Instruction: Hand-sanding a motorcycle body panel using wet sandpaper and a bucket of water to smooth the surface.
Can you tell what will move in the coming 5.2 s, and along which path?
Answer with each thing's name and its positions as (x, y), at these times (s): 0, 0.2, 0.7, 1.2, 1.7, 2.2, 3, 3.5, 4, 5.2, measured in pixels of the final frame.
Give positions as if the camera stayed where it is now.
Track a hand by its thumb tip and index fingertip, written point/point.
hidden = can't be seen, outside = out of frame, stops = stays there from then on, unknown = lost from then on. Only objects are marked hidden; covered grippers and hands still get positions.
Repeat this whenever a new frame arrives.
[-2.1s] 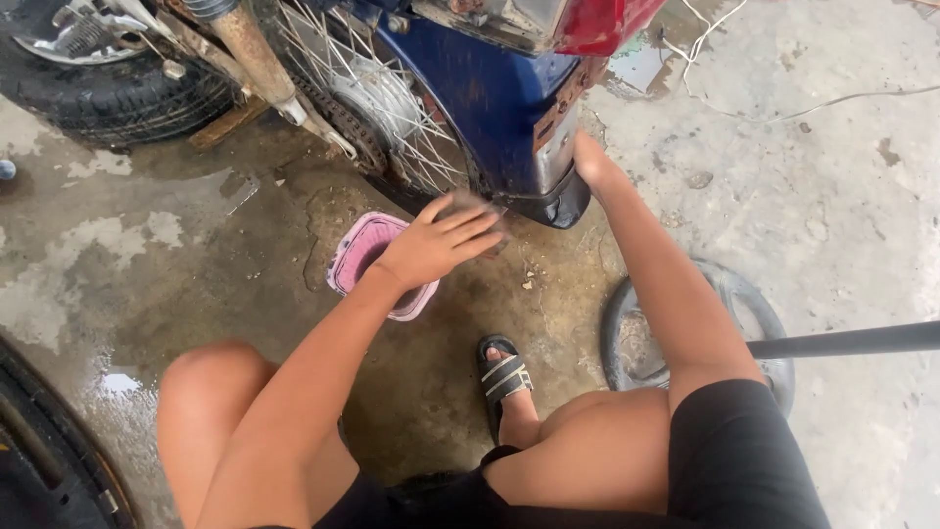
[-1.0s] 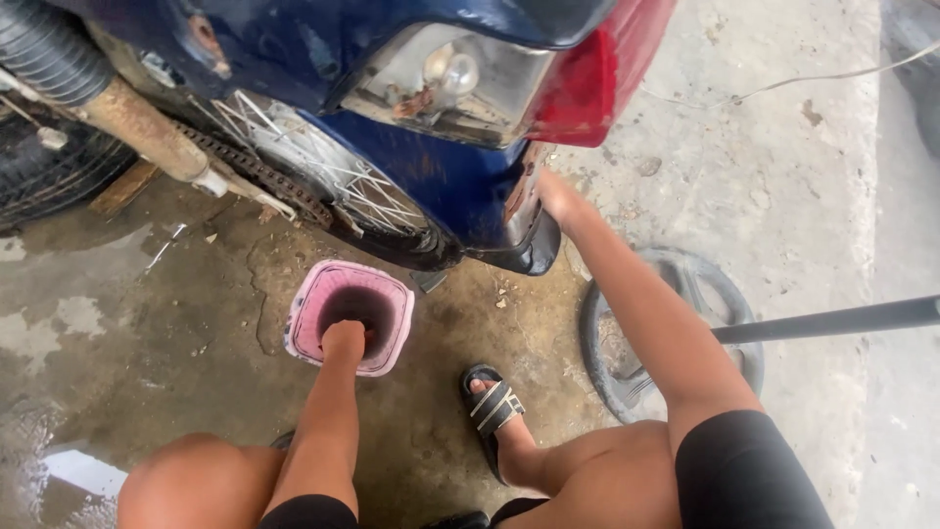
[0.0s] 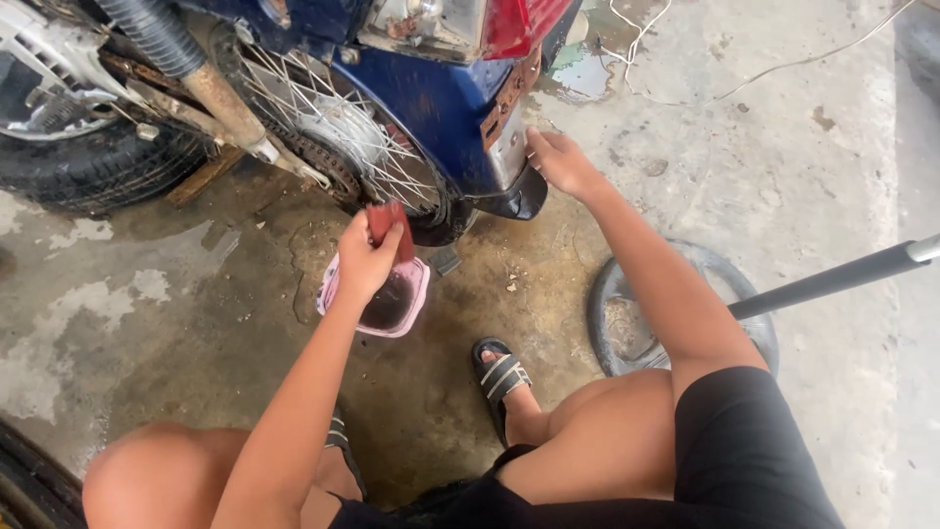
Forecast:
folded red sandpaper: (389, 229) (404, 190) (480, 188) (466, 158) (483, 179) (461, 154) (478, 168) (458, 144) (476, 175) (456, 155)
left hand: (397, 226)/(388, 219) (418, 184)/(411, 161) (522, 232)/(497, 186) (523, 212)/(484, 156) (527, 225)/(498, 175) (523, 204)/(481, 154) (526, 213)/(495, 168) (526, 196)/(478, 142) (527, 223)/(495, 176) (524, 205)/(479, 151)
right hand: (531, 129)/(525, 152) (542, 123)/(533, 150) (536, 120)/(525, 147) (513, 102)/(524, 129) (514, 105)/(523, 132) (516, 101)/(524, 124) (520, 113)/(524, 141) (524, 105)/(531, 131) (520, 106)/(527, 139) (523, 117)/(532, 143)

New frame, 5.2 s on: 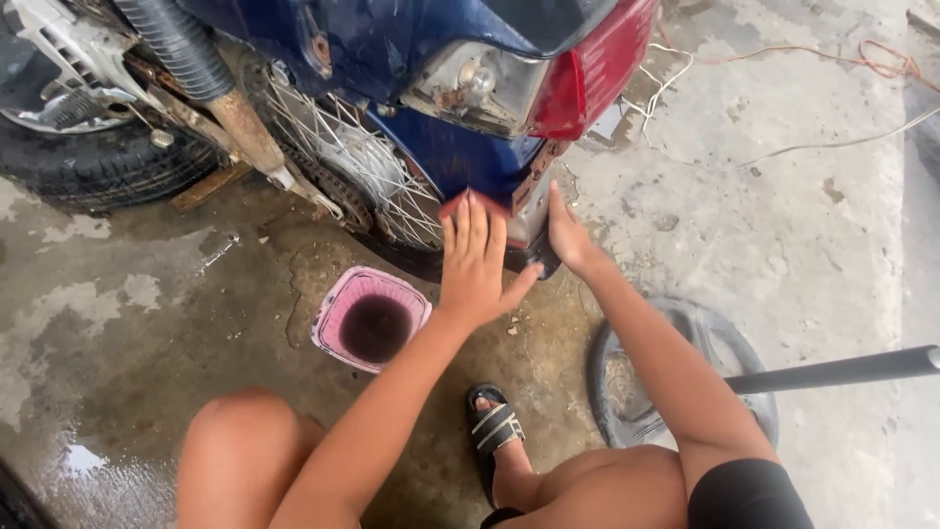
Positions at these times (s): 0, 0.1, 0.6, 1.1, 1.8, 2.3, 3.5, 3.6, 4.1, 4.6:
folded red sandpaper: (476, 210) (491, 236) (499, 239) (482, 201) (509, 238) (511, 240) (497, 217) (468, 180) (486, 204) (492, 211)
left hand: (540, 269)/(500, 210) (546, 296)/(511, 239) (553, 302)/(515, 239) (557, 278)/(492, 200) (559, 310)/(526, 239) (563, 311)/(525, 241) (554, 282)/(514, 213) (533, 240)/(475, 173) (547, 264)/(499, 196) (550, 274)/(506, 205)

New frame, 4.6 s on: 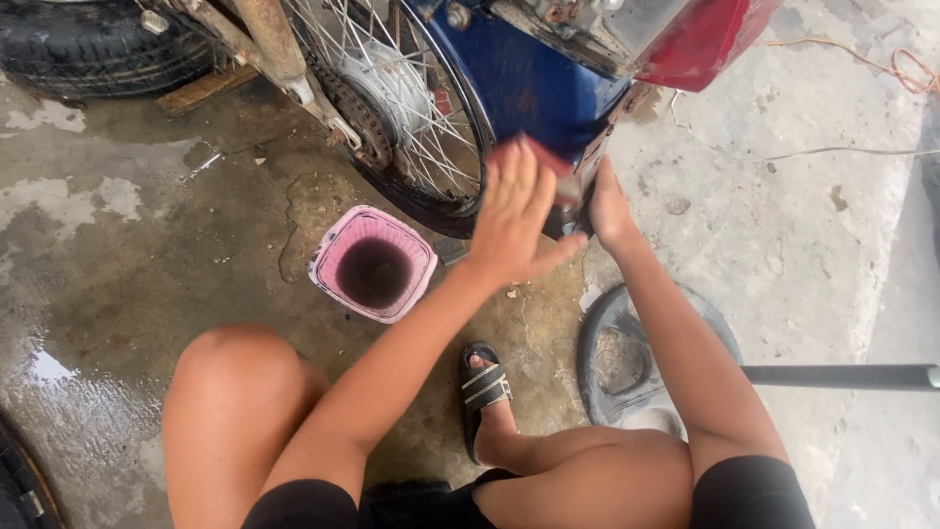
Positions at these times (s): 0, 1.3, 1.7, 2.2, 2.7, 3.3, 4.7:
folded red sandpaper: (535, 163) (511, 110) (528, 137) (523, 123) (524, 140) (496, 111) (486, 105)
left hand: (583, 240)/(553, 158) (568, 197)/(516, 104) (572, 221)/(536, 127) (577, 207)/(536, 119) (581, 228)/(539, 138) (560, 189)/(488, 106) (558, 169)/(476, 96)

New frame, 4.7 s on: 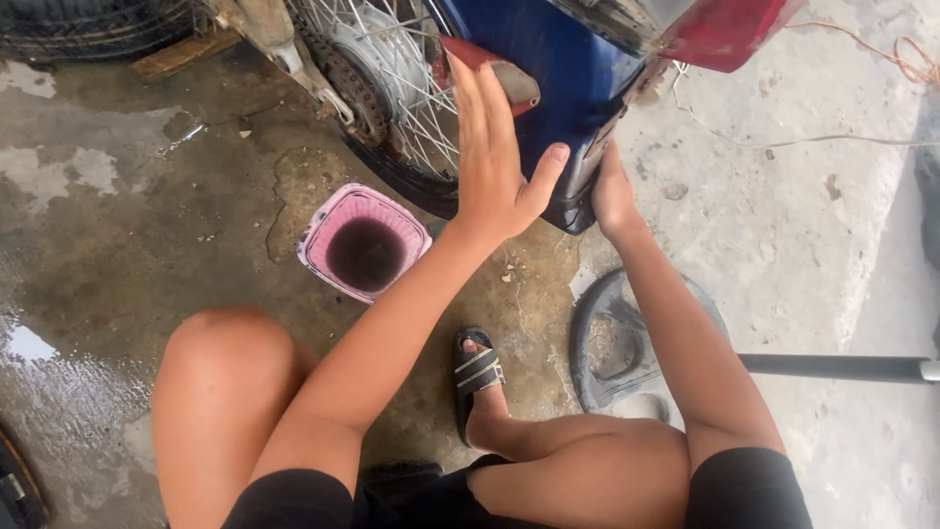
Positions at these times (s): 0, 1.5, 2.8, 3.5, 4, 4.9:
folded red sandpaper: (493, 75) (513, 109) (535, 214) (370, 250) (390, 268) (447, 171)
left hand: (566, 147)/(483, 65) (581, 181)/(506, 99) (536, 253)/(537, 209) (364, 263)/(360, 258) (372, 289)/(373, 290) (435, 143)/(445, 180)

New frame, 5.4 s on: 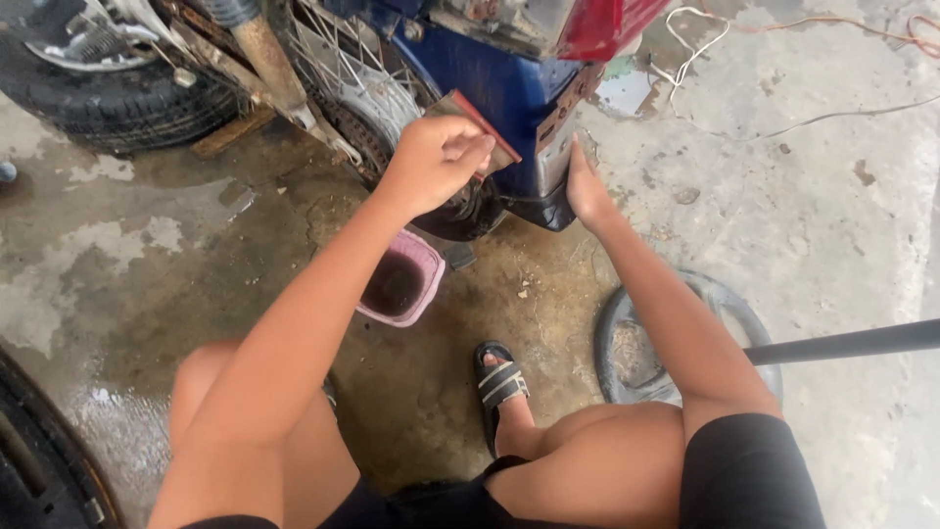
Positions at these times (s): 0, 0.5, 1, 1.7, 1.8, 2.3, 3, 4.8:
left hand: (492, 141)/(491, 150) (504, 151)/(479, 174) (491, 158)/(478, 166) (497, 147)/(462, 170) (494, 141)/(462, 169) (490, 159)/(462, 180) (489, 156)/(478, 173) (454, 118)/(451, 144)
right hand: (571, 133)/(565, 146) (575, 130)/(569, 138) (582, 145)/(577, 155) (580, 144)/(573, 152) (581, 143)/(574, 151) (575, 138)/(570, 149) (574, 139)/(575, 150) (589, 148)/(567, 145)

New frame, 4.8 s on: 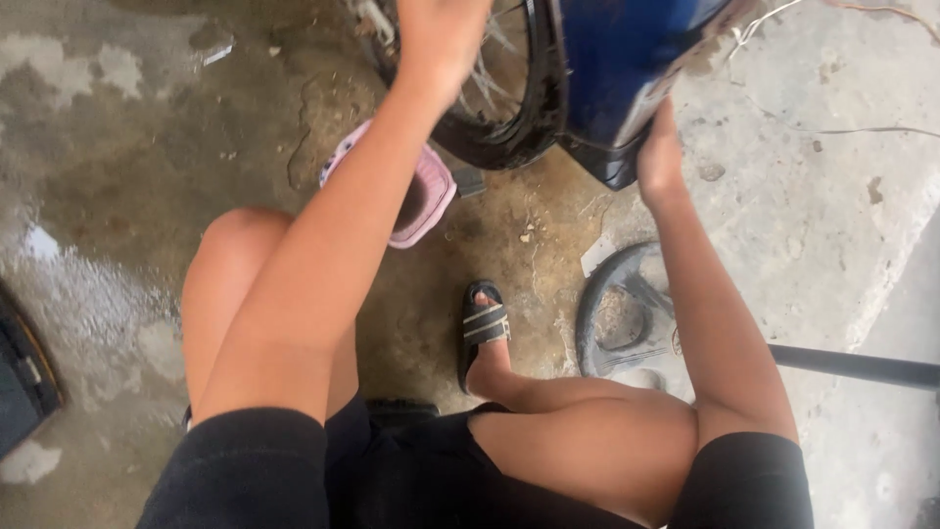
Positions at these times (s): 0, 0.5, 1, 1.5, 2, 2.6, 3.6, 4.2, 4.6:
folded red sandpaper: hidden (480, 75) (449, 125) (523, 68) (554, 46) (526, 40) (536, 80) (530, 60) (528, 49)
left hand: (540, 9)/(526, 44) (467, 86)/(470, 98) (447, 170)/(456, 174) (540, 95)/(519, 116) (561, 78)/(568, 56) (537, 64)/(542, 54) (541, 99)/(539, 112) (543, 98)/(538, 111) (544, 72)/(537, 85)
right hand: (669, 94)/(637, 82) (661, 95)/(628, 91) (669, 103)/(632, 96) (676, 88)/(632, 107) (666, 106)/(640, 122) (664, 104)/(638, 115) (665, 112)/(629, 125) (668, 106)/(636, 117) (670, 106)/(641, 113)

